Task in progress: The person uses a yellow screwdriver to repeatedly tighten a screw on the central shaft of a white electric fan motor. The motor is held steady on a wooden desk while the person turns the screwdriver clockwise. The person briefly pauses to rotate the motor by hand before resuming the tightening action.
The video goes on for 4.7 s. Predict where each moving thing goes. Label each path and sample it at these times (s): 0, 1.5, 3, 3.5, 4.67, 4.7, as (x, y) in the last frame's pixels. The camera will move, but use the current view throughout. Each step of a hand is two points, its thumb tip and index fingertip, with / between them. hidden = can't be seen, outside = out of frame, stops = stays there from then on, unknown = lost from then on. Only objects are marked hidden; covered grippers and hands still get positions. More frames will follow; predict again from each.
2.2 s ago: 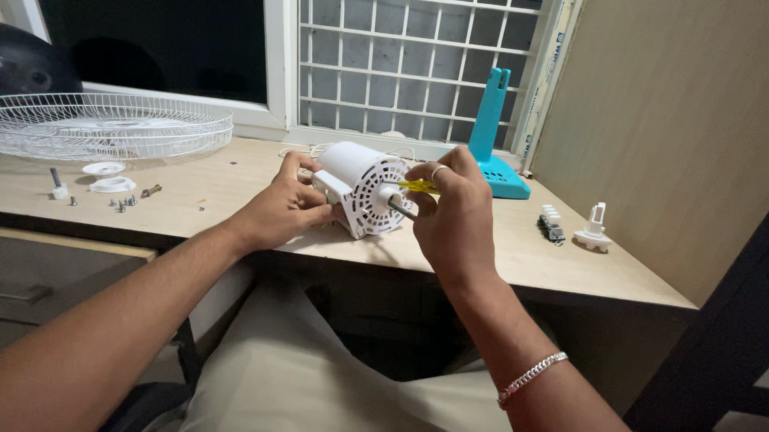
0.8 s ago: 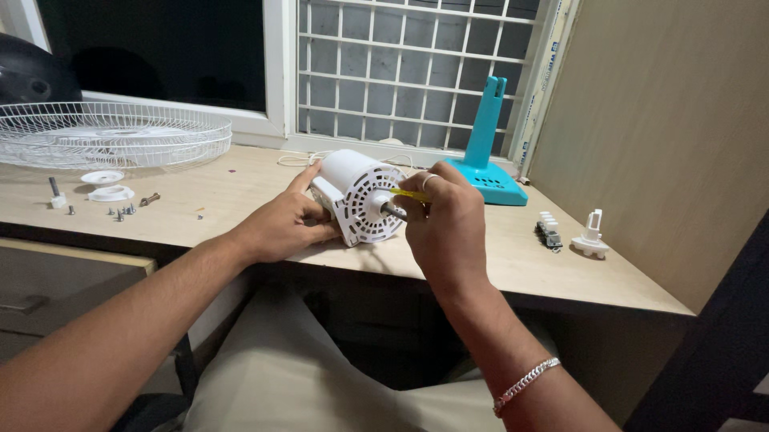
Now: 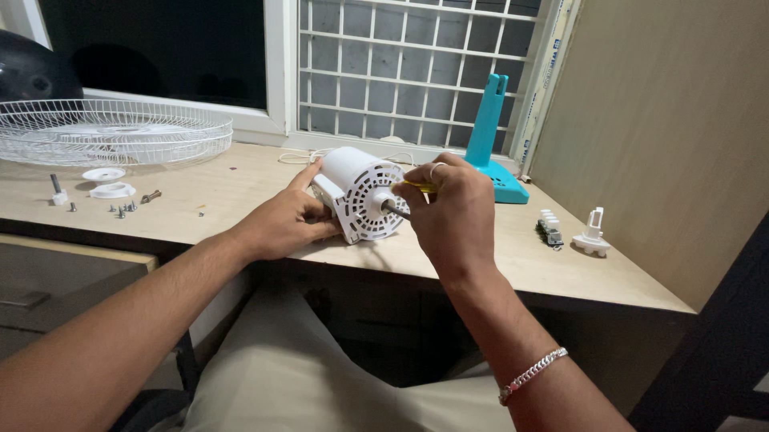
right hand: (396, 186)/(407, 176) (407, 176)/(418, 196) (392, 190)/(397, 179) (399, 181)/(409, 178) (394, 187)/(401, 181) (393, 188)/(401, 180)

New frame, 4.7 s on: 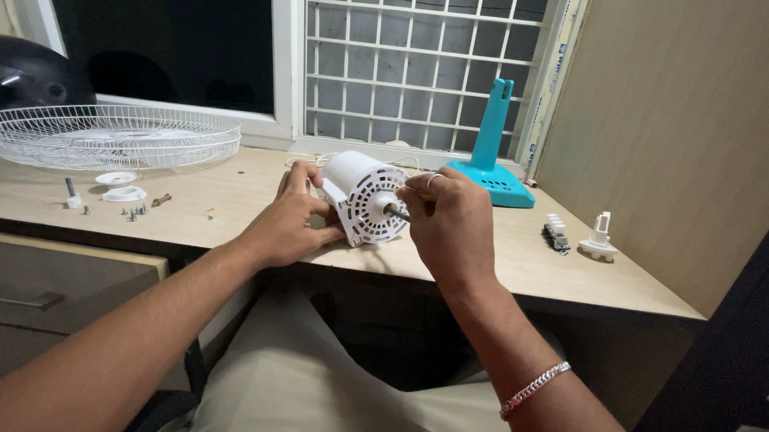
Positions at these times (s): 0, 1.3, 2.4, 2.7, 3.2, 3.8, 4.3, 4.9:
left hand: (347, 237)/(336, 229) (338, 225)/(342, 230) stops
right hand: (399, 192)/(406, 184) (408, 194)/(412, 176) (407, 179)/(410, 149) (416, 182)/(413, 149) (422, 188)/(422, 155) (436, 200)/(451, 160) (442, 204)/(452, 178) (429, 204)/(436, 180)

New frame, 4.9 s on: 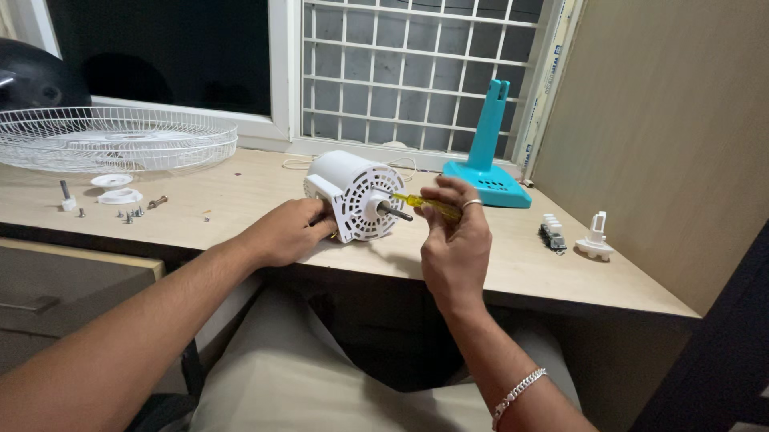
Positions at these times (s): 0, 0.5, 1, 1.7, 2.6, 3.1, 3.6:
yellow screwdriver: (418, 202) (418, 194) (409, 190) (424, 187) (387, 180) stops
right hand: (426, 206)/(433, 182) (403, 179)/(418, 185) (390, 191)/(398, 177) (431, 194)/(427, 180) (376, 189)/(384, 191) (371, 190)/(382, 193) (370, 193)/(382, 198)

